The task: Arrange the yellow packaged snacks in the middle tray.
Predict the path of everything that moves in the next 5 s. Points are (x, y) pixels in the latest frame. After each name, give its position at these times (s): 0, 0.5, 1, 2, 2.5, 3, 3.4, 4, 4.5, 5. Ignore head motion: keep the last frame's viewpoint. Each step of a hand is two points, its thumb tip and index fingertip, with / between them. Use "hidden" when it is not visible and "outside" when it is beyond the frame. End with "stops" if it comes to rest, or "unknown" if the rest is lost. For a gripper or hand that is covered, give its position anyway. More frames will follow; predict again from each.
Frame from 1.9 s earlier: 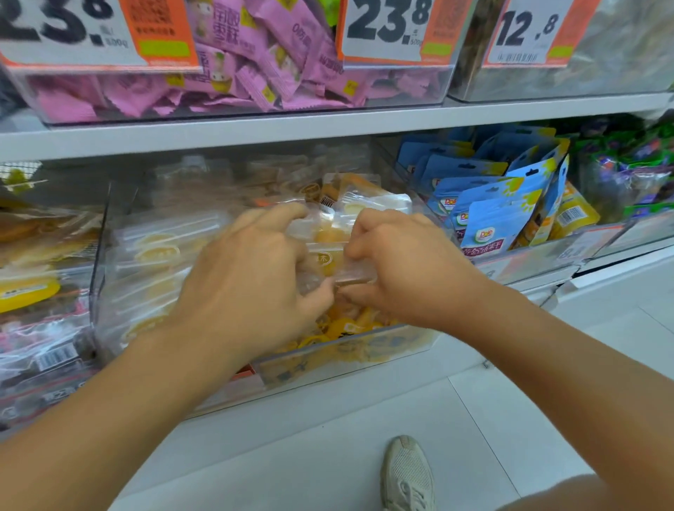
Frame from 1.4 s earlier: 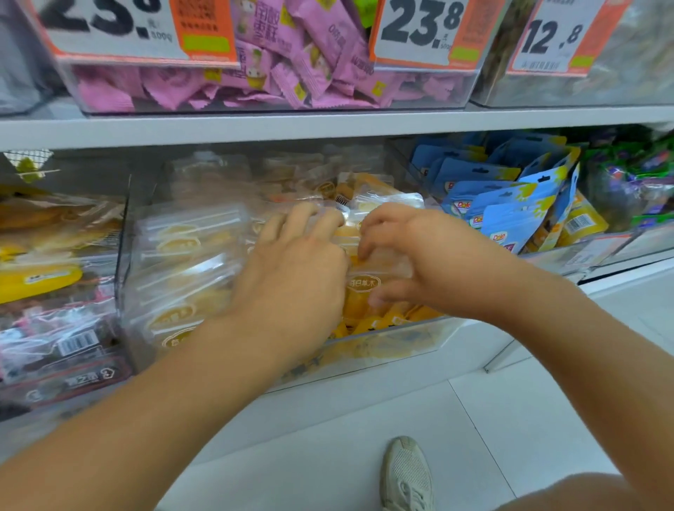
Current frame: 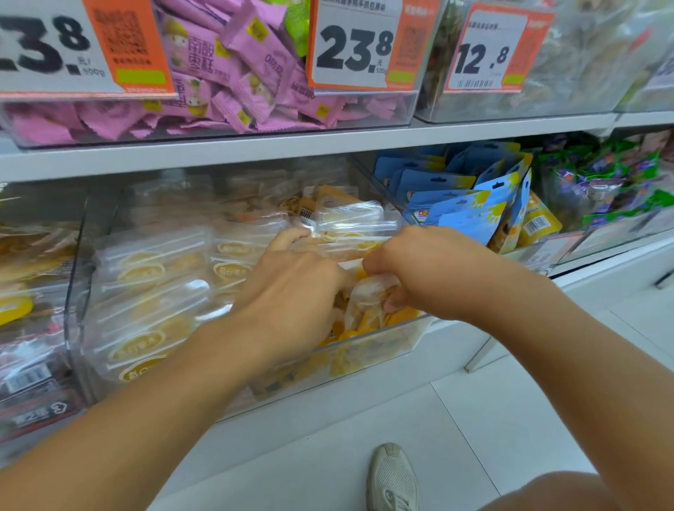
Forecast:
yellow dried mango packet: (371, 306) (390, 305) stops
yellow dried mango packet: hidden (319, 288) (340, 278) (354, 277) hidden hidden hidden hidden hidden hidden
yellow dried mango packet: hidden hidden hidden (337, 220) (352, 222) (348, 224) (340, 232) (334, 243) stops
yellow dried mango packet: hidden hidden hidden hidden (320, 236) (320, 236) (320, 236) (316, 232) (301, 206) (304, 236)
left hand: (340, 304)/(344, 306) (332, 309)/(285, 250) (324, 331)/(262, 262) (365, 307)/(346, 268) (371, 358)/(357, 263) (374, 332)/(371, 262) (370, 323)/(394, 254) (369, 317)/(389, 243) (318, 210)/(313, 195) (301, 229)/(296, 231)
right hand: (379, 303)/(384, 283) (297, 267)/(313, 265) (367, 252)/(371, 249) (331, 242)/(340, 196) (367, 286)/(394, 283) (347, 268)/(360, 248) (315, 227)/(325, 240) (329, 267)/(331, 256) (327, 221)/(337, 217) (341, 235)/(334, 236)

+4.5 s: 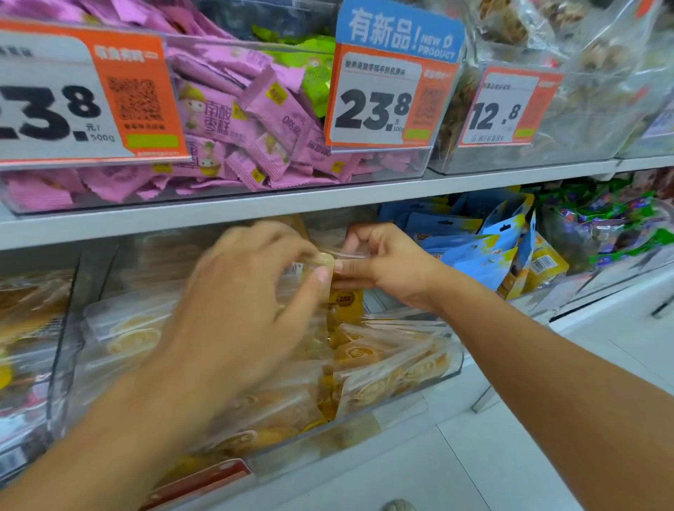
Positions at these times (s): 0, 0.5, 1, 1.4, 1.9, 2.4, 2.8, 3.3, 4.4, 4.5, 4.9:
yellow dried mango packet: (417, 371) (417, 371) (417, 371) (417, 371) (417, 371) (423, 378) (420, 376) (419, 389) stops
yellow dried mango packet: (345, 290) (347, 292) (350, 305) (355, 297) hidden hidden hidden hidden hidden hidden hidden
yellow dried mango packet: (316, 266) (315, 291) (310, 284) (303, 279) (322, 280) (322, 280) (322, 280) (322, 280) hidden hidden hidden
yellow dried mango packet: hidden hidden hidden hidden hidden hidden hidden (353, 338) (344, 364) (342, 367) (363, 347)
left hand: (335, 272)/(326, 250) (312, 283)/(306, 283) (297, 270)/(294, 268) (278, 265)/(275, 267) (444, 460)/(374, 321) (473, 481)/(392, 341) (414, 328)/(337, 316) (331, 287)/(351, 310) (330, 321)/(330, 285) (320, 330)/(314, 309) (322, 333)/(318, 323)
right hand: (336, 270)/(347, 266) (351, 285)/(344, 285) (350, 317)/(347, 313) (383, 332)/(361, 319) (381, 305)/(364, 265) (422, 364)/(420, 342) (426, 354)/(433, 353) (372, 330)/(371, 304) (342, 328)/(363, 314) (333, 337)/(373, 322) (394, 301)/(416, 291)

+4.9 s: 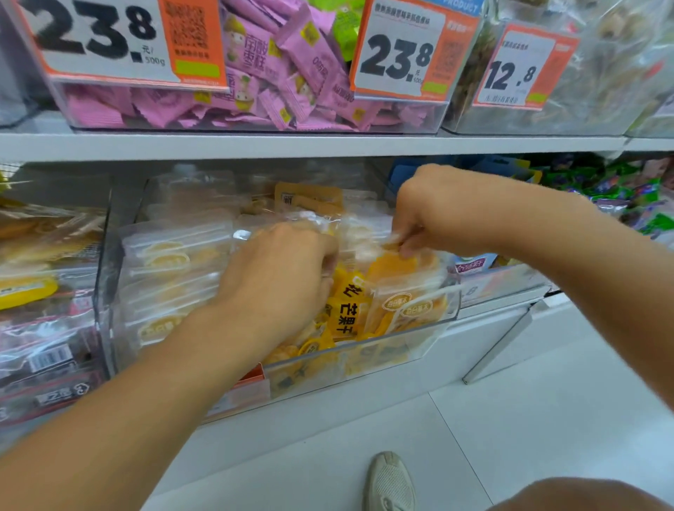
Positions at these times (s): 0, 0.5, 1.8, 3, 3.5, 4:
yellow dried mango packet: (369, 290) (359, 294) (339, 306) hidden hidden hidden
yellow dried mango packet: hidden hidden hidden (226, 186) (37, 332) (162, 339)
left hand: (332, 273)/(329, 263) (349, 270)/(339, 244) (254, 353)/(249, 313) (121, 301)/(153, 244) outside/(36, 247) (126, 289)/(155, 282)
right hand: (400, 251)/(421, 243) (381, 273)/(392, 271) (346, 290)/(338, 288) (287, 209)/(268, 199) (254, 335)/(256, 291) (309, 325)/(334, 321)

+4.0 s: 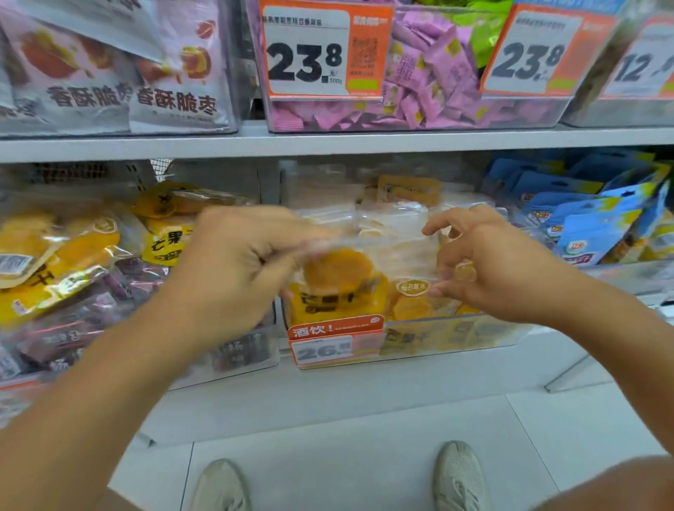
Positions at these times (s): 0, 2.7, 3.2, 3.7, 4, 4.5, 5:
yellow dried mango packet: (337, 282) hidden hidden (345, 310) stops
yellow dried mango packet: (409, 191) (409, 191) (388, 222) (445, 199) (399, 219) (435, 228) (482, 196)
right hand: (423, 294)/(445, 293) (403, 214)/(383, 222) (389, 239)/(402, 228) (443, 213)/(437, 186) (423, 231)/(401, 191) (417, 207)/(416, 222) (471, 190)/(469, 177)

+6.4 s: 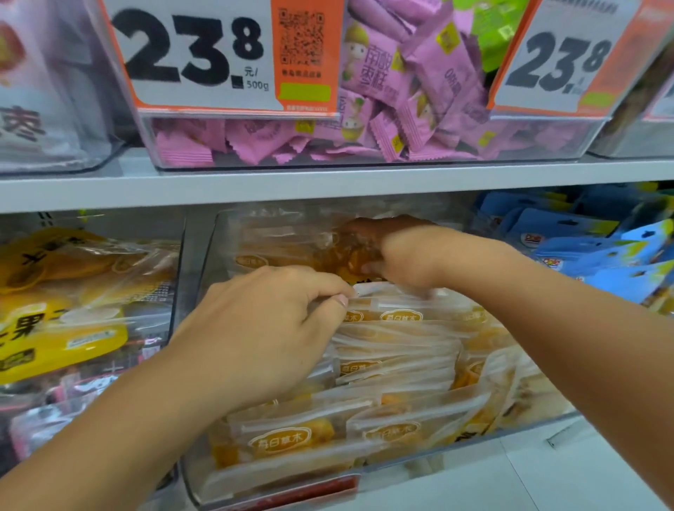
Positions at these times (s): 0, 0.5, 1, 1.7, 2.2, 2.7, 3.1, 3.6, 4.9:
yellow dried mango packet: (353, 256) (364, 266) (346, 268) (373, 272) (389, 260) (364, 286) (347, 281) (372, 287) (395, 299)
left hand: (352, 282)/(371, 281) (359, 287)/(376, 279) (361, 293)/(379, 286) (368, 300)/(377, 307) (361, 295)/(379, 288) (366, 303)/(358, 265) (361, 284)/(348, 240) (368, 278)/(369, 290) (384, 299)/(404, 292)
right hand: (358, 263)/(332, 222) (368, 249)/(385, 240) (347, 289)/(321, 260) (404, 246)/(384, 242) (454, 233)/(453, 239) (366, 271)/(370, 282) (357, 272)/(342, 283) (373, 289)/(352, 296) (410, 247)/(407, 252)

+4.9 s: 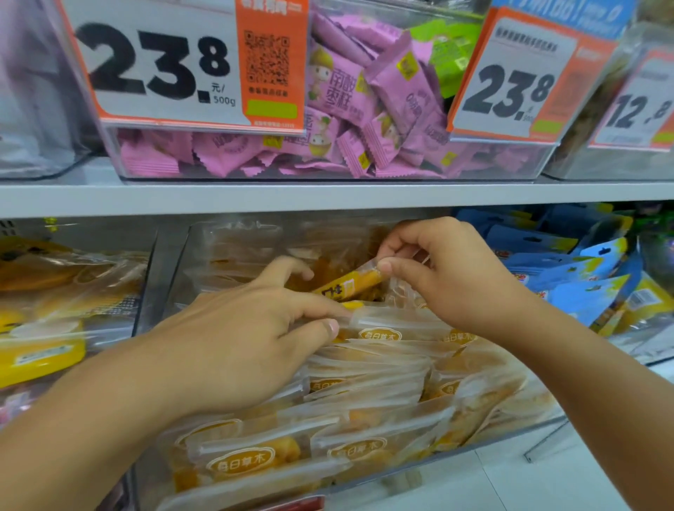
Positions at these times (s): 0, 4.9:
yellow dried mango packet: (353, 284) (377, 318)
left hand: (351, 312)/(373, 305) (397, 314)/(390, 269)
right hand: (381, 261)/(378, 266) (382, 308)/(421, 321)

